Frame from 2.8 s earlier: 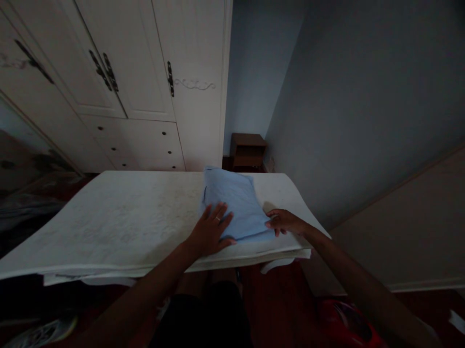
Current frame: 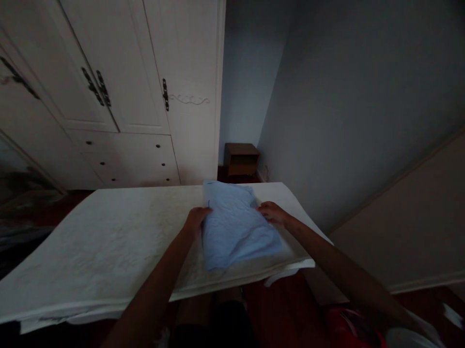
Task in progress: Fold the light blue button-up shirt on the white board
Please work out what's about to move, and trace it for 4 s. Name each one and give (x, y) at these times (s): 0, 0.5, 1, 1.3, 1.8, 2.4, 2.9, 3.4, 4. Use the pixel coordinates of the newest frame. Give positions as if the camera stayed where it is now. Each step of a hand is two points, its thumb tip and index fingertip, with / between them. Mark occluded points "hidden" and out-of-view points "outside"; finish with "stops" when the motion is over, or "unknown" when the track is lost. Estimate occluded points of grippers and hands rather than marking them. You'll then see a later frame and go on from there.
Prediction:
light blue button-up shirt: (236, 226) (241, 227) (268, 223) (280, 217) (275, 219) stops
right hand: (255, 208)/(257, 207) (251, 210)/(252, 208) (277, 205)/(279, 206) (292, 204)/(294, 207) (258, 192)/(258, 185) (256, 195)/(257, 188) (285, 216)/(285, 213) (227, 241)/(229, 252) (216, 239)/(216, 252)

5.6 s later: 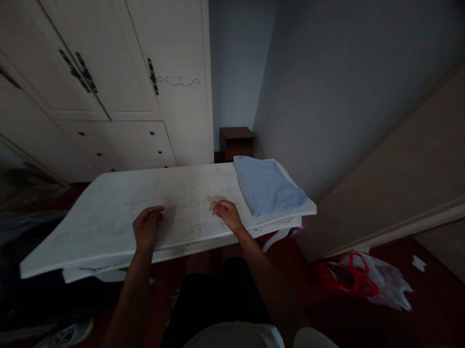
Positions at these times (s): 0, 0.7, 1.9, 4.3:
right hand: (214, 202)/(214, 214) (214, 204)/(214, 215) (213, 204)/(214, 216) (274, 170)/(278, 173)

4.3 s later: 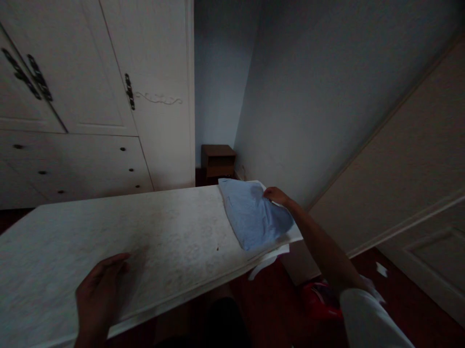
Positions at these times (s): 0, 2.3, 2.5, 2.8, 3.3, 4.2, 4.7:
light blue button-up shirt: (253, 214) hidden outside outside (16, 325) (63, 305) (72, 286)
right hand: (261, 195)/(265, 198) (49, 328)/(21, 317) (105, 304)/(100, 266) (115, 229)/(116, 233) (94, 220)/(87, 212) (154, 213)/(138, 218) (81, 294)/(69, 299)

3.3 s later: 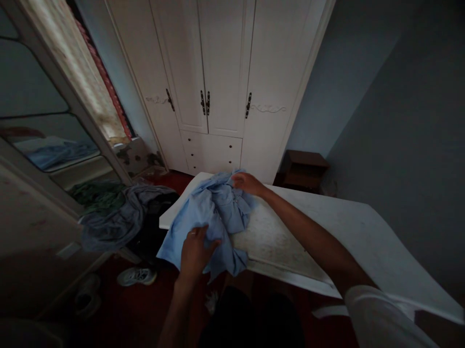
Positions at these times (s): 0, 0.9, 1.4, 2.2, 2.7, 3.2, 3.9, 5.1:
light blue button-up shirt: (208, 220) (220, 223) (233, 214) stops
left hand: (216, 238)/(209, 228) (202, 226)/(200, 231) (226, 212)/(222, 217) (230, 238)/(219, 222) (241, 229)/(239, 227) (247, 239)/(245, 234) (248, 238)/(248, 240) (247, 249)/(249, 253)
right hand: (233, 186)/(230, 180) (259, 194)/(250, 194) (232, 221)/(226, 221) (240, 220)/(241, 220) (243, 234)/(243, 235) (250, 237)/(255, 246) (252, 239)/(250, 242) (255, 253)/(264, 260)

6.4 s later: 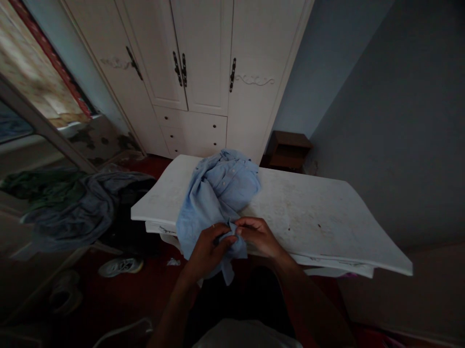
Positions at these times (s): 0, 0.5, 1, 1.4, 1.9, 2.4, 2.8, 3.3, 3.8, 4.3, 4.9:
left hand: (235, 236)/(232, 242) (238, 238)/(238, 240) (200, 240)/(201, 242) (215, 234)/(215, 228) (219, 229)/(223, 225) (223, 230)/(224, 225) (221, 228)/(222, 231) (220, 233)/(227, 232) (224, 228)/(228, 231) (230, 234)/(231, 234) (223, 231)/(226, 237)
right hand: (236, 230)/(233, 231) (235, 229)/(238, 229) (251, 215)/(253, 223) (238, 231)/(239, 236) (224, 229)/(223, 230) (228, 228)/(234, 238) (225, 229)/(233, 237) (227, 228)/(227, 231) (231, 231)/(234, 235) (230, 229)/(230, 236) (227, 227)/(221, 219)

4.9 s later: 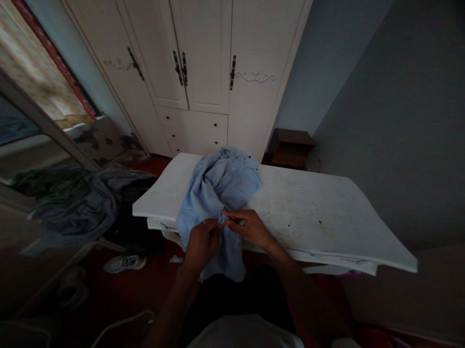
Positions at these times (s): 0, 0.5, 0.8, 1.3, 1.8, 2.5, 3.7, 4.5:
left hand: (221, 226)/(224, 232) (221, 226)/(222, 234) (218, 226)/(221, 228) (215, 226)/(213, 236) (183, 218)/(186, 225) (213, 214)/(213, 211) (222, 219)/(224, 216) (220, 217)/(222, 215)
right hand: (225, 222)/(220, 214) (221, 224)/(218, 220) (219, 221)/(218, 219) (217, 222)/(215, 221) (235, 219)/(234, 216) (216, 218)/(216, 209) (225, 217)/(229, 225) (226, 216)/(233, 223)

